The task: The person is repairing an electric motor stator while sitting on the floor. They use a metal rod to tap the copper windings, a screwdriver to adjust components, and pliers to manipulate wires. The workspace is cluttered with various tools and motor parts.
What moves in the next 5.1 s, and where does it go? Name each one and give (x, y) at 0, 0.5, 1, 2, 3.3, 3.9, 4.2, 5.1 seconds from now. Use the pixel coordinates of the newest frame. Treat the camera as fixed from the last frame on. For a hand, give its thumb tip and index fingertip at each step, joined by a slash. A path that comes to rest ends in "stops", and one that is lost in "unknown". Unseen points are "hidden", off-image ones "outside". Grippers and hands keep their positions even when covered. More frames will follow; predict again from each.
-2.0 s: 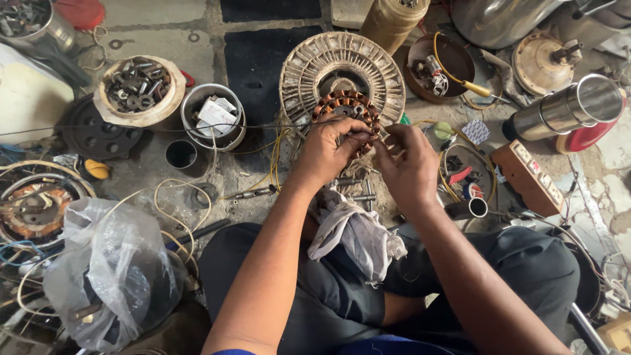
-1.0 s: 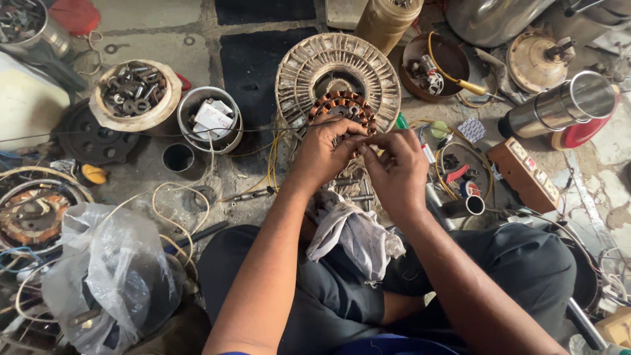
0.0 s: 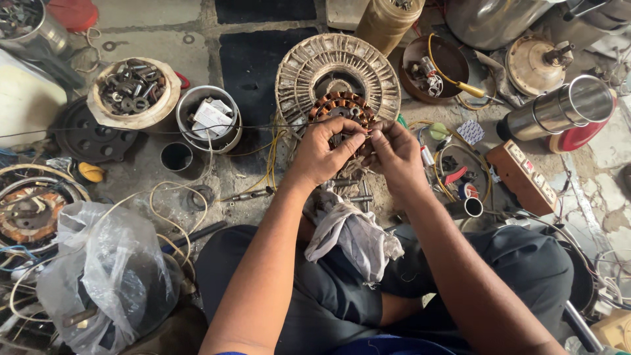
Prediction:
left hand: (362, 137)/(362, 132) (362, 135)/(363, 131) (349, 137)/(362, 131) (349, 132)/(348, 126) (351, 139)/(352, 129) stops
right hand: (375, 132)/(372, 131) (373, 136)/(370, 134) (375, 138)/(370, 144) (346, 163)/(359, 142) (363, 129)/(366, 129) (365, 136)/(362, 137) (376, 135)/(375, 129) (363, 130)/(361, 138)

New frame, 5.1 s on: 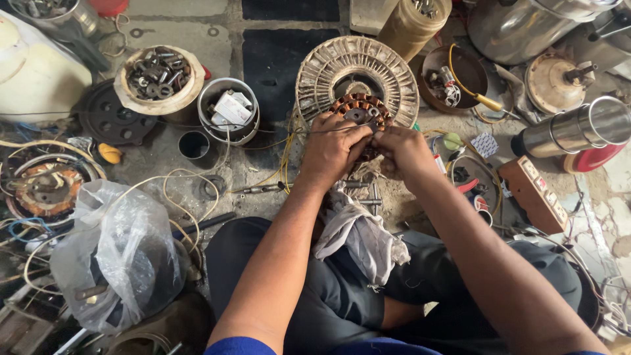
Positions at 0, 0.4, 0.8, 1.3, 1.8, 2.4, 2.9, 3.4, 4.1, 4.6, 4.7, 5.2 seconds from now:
long thin black wire: (205, 125) (205, 126) (206, 126) (210, 128) (206, 129) (201, 129) (203, 122) (202, 124) (202, 125) (198, 130) (200, 127) (204, 110)
left hand: (368, 141)/(369, 131) (367, 140)/(369, 126) (368, 139)/(369, 127) (368, 140)/(369, 127) (364, 140)/(368, 127) (362, 146)/(359, 141) (360, 144)/(349, 139) (358, 143)/(350, 133) (345, 142)/(352, 131) (362, 159)/(354, 136) (361, 161)/(357, 133) (374, 125)/(369, 116)
right hand: (379, 135)/(377, 143) (381, 146)/(381, 131) (377, 142)/(381, 131) (377, 143)/(388, 125) (379, 140)/(379, 133) (389, 126)/(399, 123) (377, 142)/(383, 142) (386, 148)/(391, 148) (364, 144)/(363, 141) (362, 138)/(357, 144) (363, 135)/(357, 142) (370, 136)/(365, 144)

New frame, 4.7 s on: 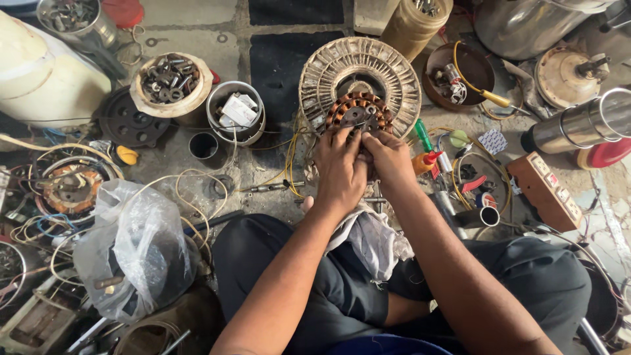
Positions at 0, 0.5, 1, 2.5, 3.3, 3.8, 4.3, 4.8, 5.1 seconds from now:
copper-wound motor stator with shaft: (359, 117) (366, 116) (374, 122) (377, 127) (379, 123) (380, 125) (383, 119) (397, 100) (406, 110)
long thin black wire: (207, 128) (208, 112) (212, 103) (233, 100) (231, 108) (234, 109) (237, 105) (288, 108) (276, 100)
left hand: (362, 158)/(358, 131) (372, 122)/(367, 113) (375, 107)/(372, 103) (378, 109)/(373, 103) (381, 113)/(377, 107) (383, 113)/(379, 107) (387, 108)/(380, 109) (403, 102)/(396, 99) (416, 111)/(410, 104)
right hand: (365, 133)/(360, 140) (372, 134)/(368, 143) (366, 135)/(366, 139) (371, 135)/(375, 126) (381, 137)/(386, 131) (378, 139)/(385, 135) (375, 136)/(381, 127) (390, 122)/(394, 110) (404, 124)/(405, 114)

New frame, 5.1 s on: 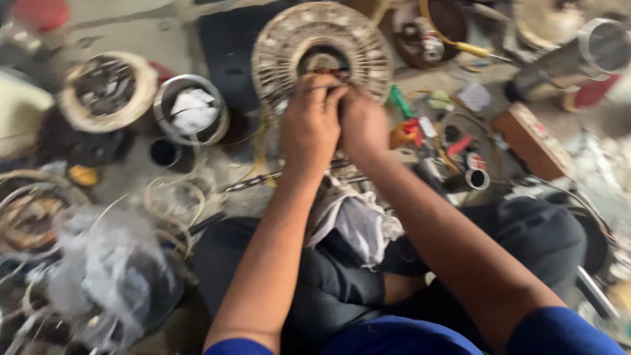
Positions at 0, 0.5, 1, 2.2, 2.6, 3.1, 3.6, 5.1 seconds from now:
copper-wound motor stator with shaft: (335, 89) (320, 74) (324, 81) (327, 98) (335, 105) (331, 93) (340, 92) (345, 93)
long thin black wire: (187, 108) (144, 101) (150, 117) hidden (150, 112) (136, 94) (140, 100) hidden
left hand: (339, 90)/(332, 85) (319, 73)/(310, 71) (325, 84)/(314, 80) (317, 101)/(326, 80) (325, 90)/(322, 76) (322, 101)/(312, 94) (334, 99)/(320, 91) (329, 99)/(325, 95)
right hand: (340, 100)/(339, 90) (326, 97)/(322, 87) (329, 101)/(333, 94) (337, 105)/(339, 84) (335, 91)/(328, 71) (333, 60)/(334, 47) (337, 48)/(339, 43) (356, 50)/(359, 52)

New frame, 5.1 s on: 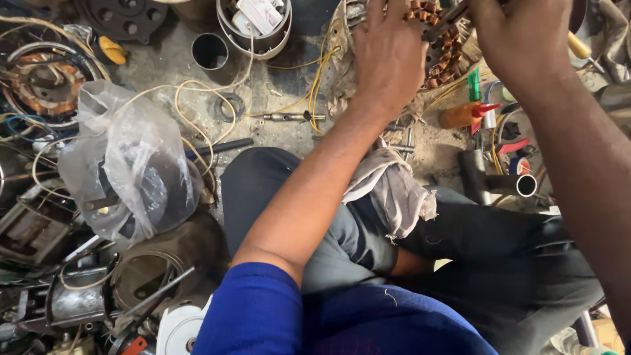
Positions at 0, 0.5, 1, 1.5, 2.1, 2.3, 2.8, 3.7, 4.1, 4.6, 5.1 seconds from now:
copper-wound motor stator with shaft: (438, 44) (431, 55) (433, 49) (433, 49) (430, 52) (433, 50) (438, 51) (436, 49) stops
left hand: (417, 45)/(414, 39) (414, 49)/(416, 24) (429, 51)/(424, 40) (430, 53)/(420, 29) (426, 36)/(416, 22) (430, 41)/(422, 32) (432, 50)/(428, 43) (427, 54)/(419, 31) (435, 58)/(420, 32) (431, 53)/(424, 45) (442, 57)/(436, 35)
right hand: outside outside outside (457, 14)/outside outside (463, 0)/(476, 1) outside outside outside outside outside

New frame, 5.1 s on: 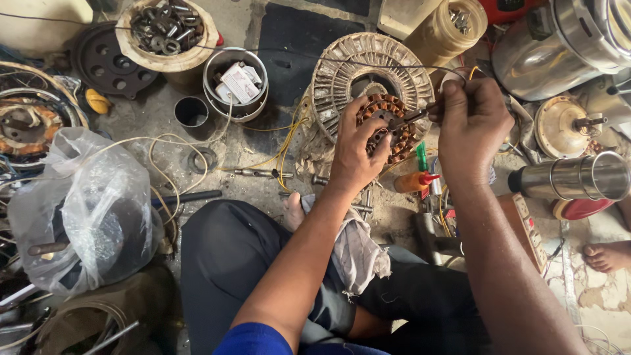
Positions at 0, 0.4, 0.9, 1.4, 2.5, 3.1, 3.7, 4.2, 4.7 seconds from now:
copper-wound motor stator with shaft: (386, 128) (386, 129) (388, 129) (387, 128) (389, 129) (394, 129) (366, 134) (365, 134) (367, 145)
long thin black wire: (237, 49) (238, 49) (241, 52) (233, 95) (232, 74) (237, 45) (224, 48) (219, 73) (230, 77)
left hand: (390, 137)/(384, 121) (386, 134)/(385, 119) (387, 135)/(380, 126) (376, 136)/(369, 108) (393, 144)/(385, 120) (413, 166)/(380, 96) (374, 164)/(366, 91) (375, 166)/(359, 91) (382, 171)/(366, 102)
right hand: (453, 80)/(452, 94) (458, 80)/(457, 93) (460, 82)/(461, 95) (421, 116)/(430, 110) (437, 105)/(443, 104) (436, 76)/(440, 78) (425, 84)/(418, 87) (341, 229)/(342, 214) (334, 235)/(336, 214)

